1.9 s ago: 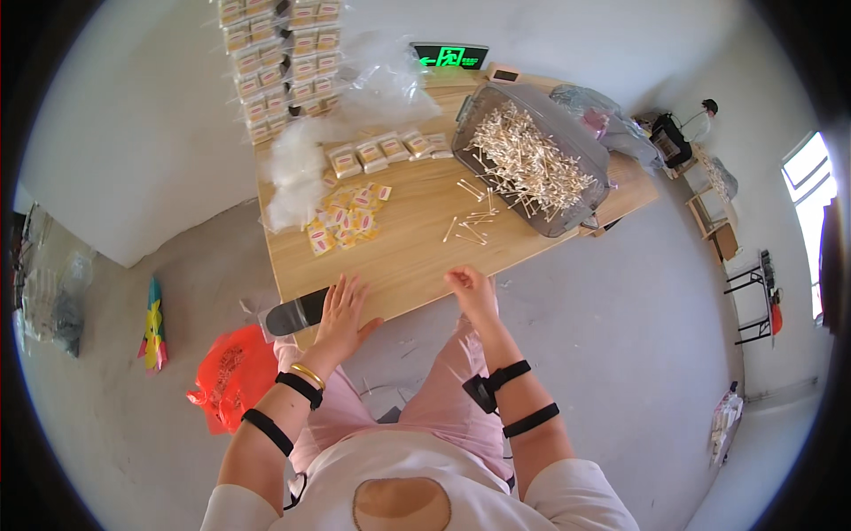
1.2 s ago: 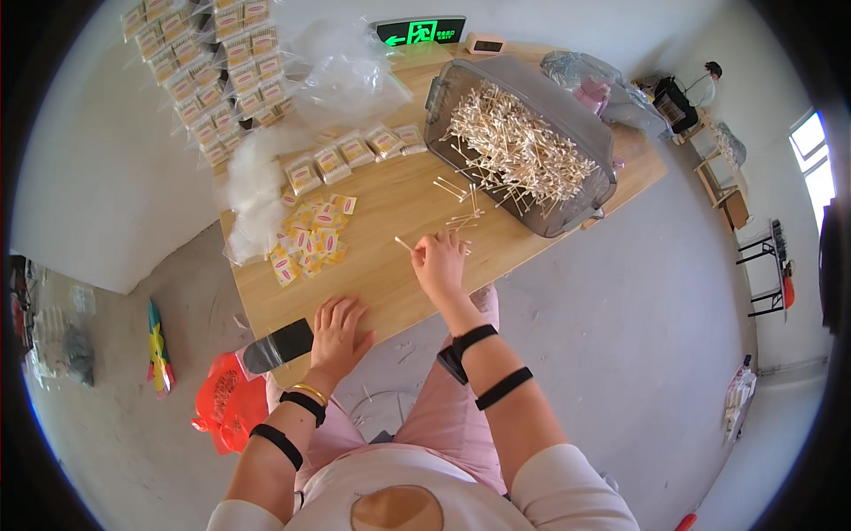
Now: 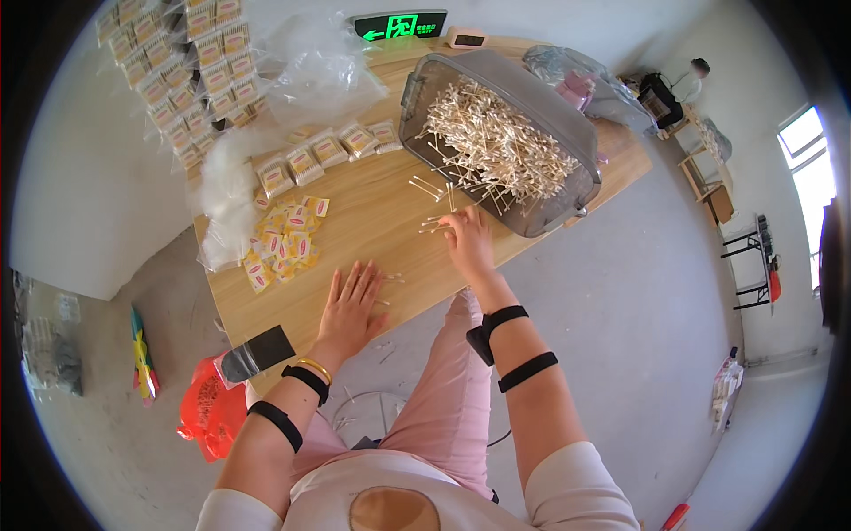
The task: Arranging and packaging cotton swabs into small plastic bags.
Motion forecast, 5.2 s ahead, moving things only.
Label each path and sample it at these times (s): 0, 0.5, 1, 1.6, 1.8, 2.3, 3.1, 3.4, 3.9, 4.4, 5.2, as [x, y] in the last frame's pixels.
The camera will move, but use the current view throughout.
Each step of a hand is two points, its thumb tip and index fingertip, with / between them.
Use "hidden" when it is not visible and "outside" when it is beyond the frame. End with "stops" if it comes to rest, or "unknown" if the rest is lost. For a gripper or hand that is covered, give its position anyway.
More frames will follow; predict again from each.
single wooden cotton swab: hidden hidden hidden hidden hidden hidden [433, 199] [398, 210] [404, 201] stops
right hand: [446, 234]/[444, 223] [384, 271]/[384, 264] [393, 251]/[399, 243] [413, 235]/[422, 228] [425, 207]/[442, 199] [419, 198]/[429, 195] [439, 199]/[440, 196] [403, 215]/[402, 209] [420, 214]/[423, 210] [396, 258]/[385, 250] [420, 260]/[411, 246]

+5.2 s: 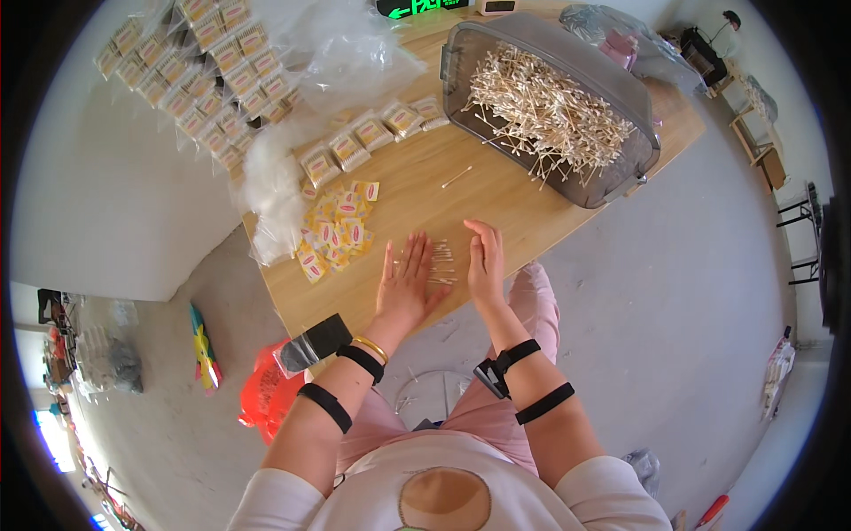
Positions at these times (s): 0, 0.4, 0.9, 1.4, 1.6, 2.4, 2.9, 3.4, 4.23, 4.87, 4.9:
bunch of cotton swabs: [433, 263] [429, 259] [422, 259] stops
single wooden cotton swab: hidden hidden hidden hidden hidden hidden [426, 277] [429, 276] [414, 300] [358, 387] [352, 391]
left hand: [449, 287]/[426, 239] [434, 283]/[409, 232] [445, 291]/[420, 243] [441, 307]/[420, 259] [439, 314]/[419, 264] [430, 287]/[401, 225] [409, 283]/[406, 273] [409, 278]/[409, 276] [399, 316]/[393, 317] [352, 398]/[358, 392] [350, 401]/[356, 394]
right hand: [478, 237]/[468, 223] [443, 239]/[440, 222] [482, 235]/[475, 222] [476, 238]/[469, 226] [475, 238]/[468, 228] [475, 239]/[469, 230] [452, 269]/[452, 261] [449, 290]/[445, 281] [417, 313]/[419, 308] [355, 396]/[357, 392] [349, 402]/[351, 397]

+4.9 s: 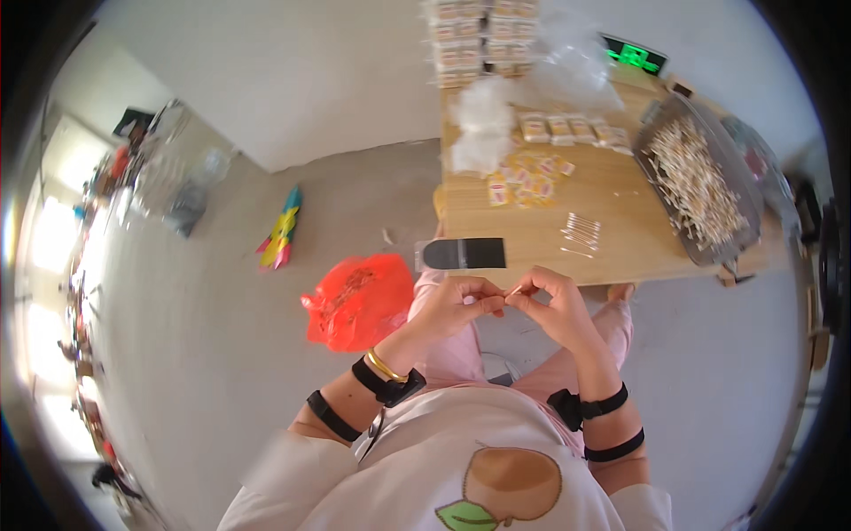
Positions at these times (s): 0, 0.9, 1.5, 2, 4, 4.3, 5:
single wooden cotton swab: [624, 193] [624, 193] [624, 193] [624, 193] [624, 193] [593, 204] hidden
single wooden cotton swab: [512, 293] [485, 270] [573, 253] hidden hidden hidden hidden
left hand: [501, 303]/[504, 302] [328, 280]/[323, 270] [494, 254]/[495, 244] [540, 256]/[539, 226] [538, 259]/[538, 231] [538, 259]/[538, 232] [560, 266]/[546, 220]
right hand: [509, 299]/[511, 297] [474, 274]/[479, 273] [585, 271]/[588, 263] [572, 257]/[573, 248] [609, 214]/[608, 203] [598, 209]/[598, 208] [568, 247]/[577, 223]

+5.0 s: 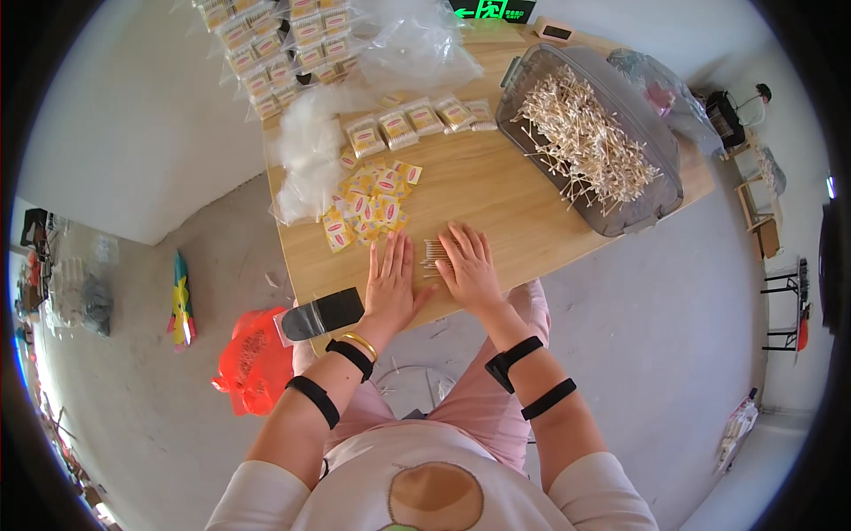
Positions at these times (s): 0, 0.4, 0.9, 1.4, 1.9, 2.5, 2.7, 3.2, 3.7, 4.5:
bunch of cotton swabs: [437, 256] [438, 259] [438, 258] [437, 258] [447, 255] [437, 258] [441, 258] [366, 293] stops
small yellow and pink label: [338, 235] [338, 235] [338, 235] [338, 235] [338, 235] [338, 235] [338, 235] [334, 224] [344, 262] [356, 287]
left hand: [436, 287]/[407, 240] [448, 280]/[415, 233] [448, 285]/[425, 237] [440, 282]/[412, 236] [463, 286]/[448, 236] [441, 276]/[414, 232] [375, 267]/[352, 234] [338, 229]/[327, 217] [337, 259]/[336, 257] [356, 286]/[347, 279]
right hand: [440, 264]/[445, 233] [441, 275]/[458, 235] [430, 276]/[451, 234] [442, 283]/[472, 239] [451, 287]/[483, 244] [430, 274]/[452, 234] [431, 274]/[453, 235] [362, 312]/[373, 266] stops

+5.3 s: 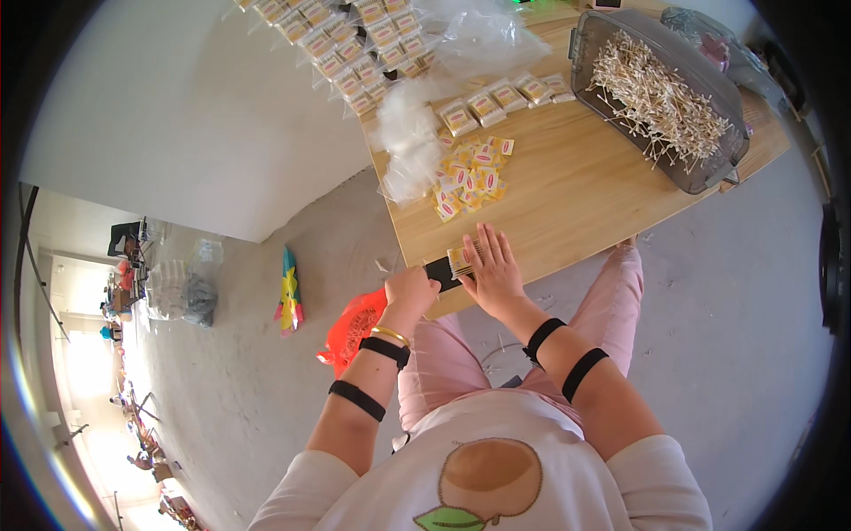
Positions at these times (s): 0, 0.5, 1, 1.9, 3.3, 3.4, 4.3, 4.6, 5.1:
bunch of cotton swabs: [464, 262] [440, 273] [430, 279] [415, 284] stops
small yellow and pink label: [457, 258] [437, 273] [427, 278] [413, 284] stops
left hand: [432, 283]/[420, 286] [431, 279]/[424, 284] [413, 280]/[390, 271] [387, 274]/[371, 271] [521, 262]/[518, 225] unknown
right hand: [461, 277]/[468, 235] [446, 291]/[446, 253] [443, 295]/[450, 247] [532, 245]/[534, 217] [577, 212]/[585, 190] [587, 209]/[594, 191] [587, 167]/[595, 157] [585, 177]/[585, 161] [581, 166]/[582, 163]

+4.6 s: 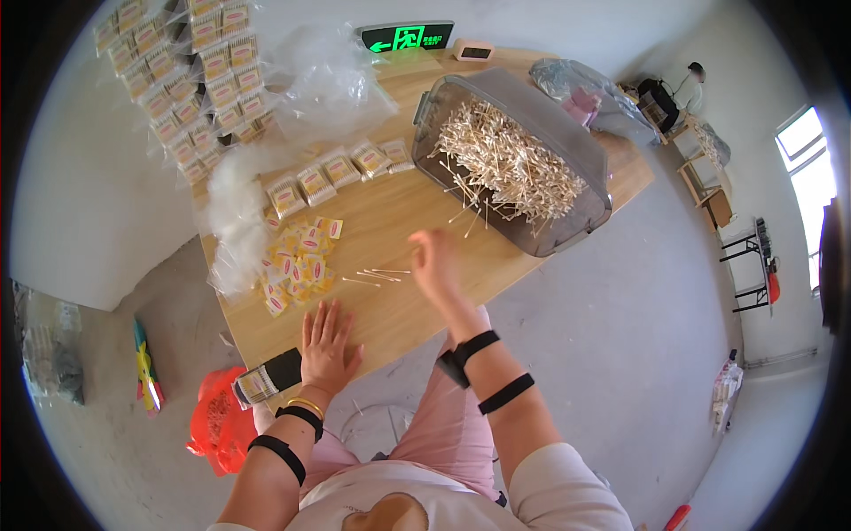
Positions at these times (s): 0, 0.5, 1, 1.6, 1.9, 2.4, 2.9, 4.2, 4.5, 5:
bunch of cotton swabs: [379, 276] [379, 276] [379, 276] [379, 276] [379, 276] [379, 276] [379, 276] [380, 264] [332, 302] [330, 323]
right hand: [416, 250]/[415, 235] [412, 237]/[412, 235] [460, 197]/[468, 189] [436, 230]/[444, 229] [406, 251]/[417, 247] [448, 216]/[455, 216] [437, 239]/[449, 224] [400, 246]/[402, 243] [356, 288]/[353, 287] [357, 295]/[349, 279]

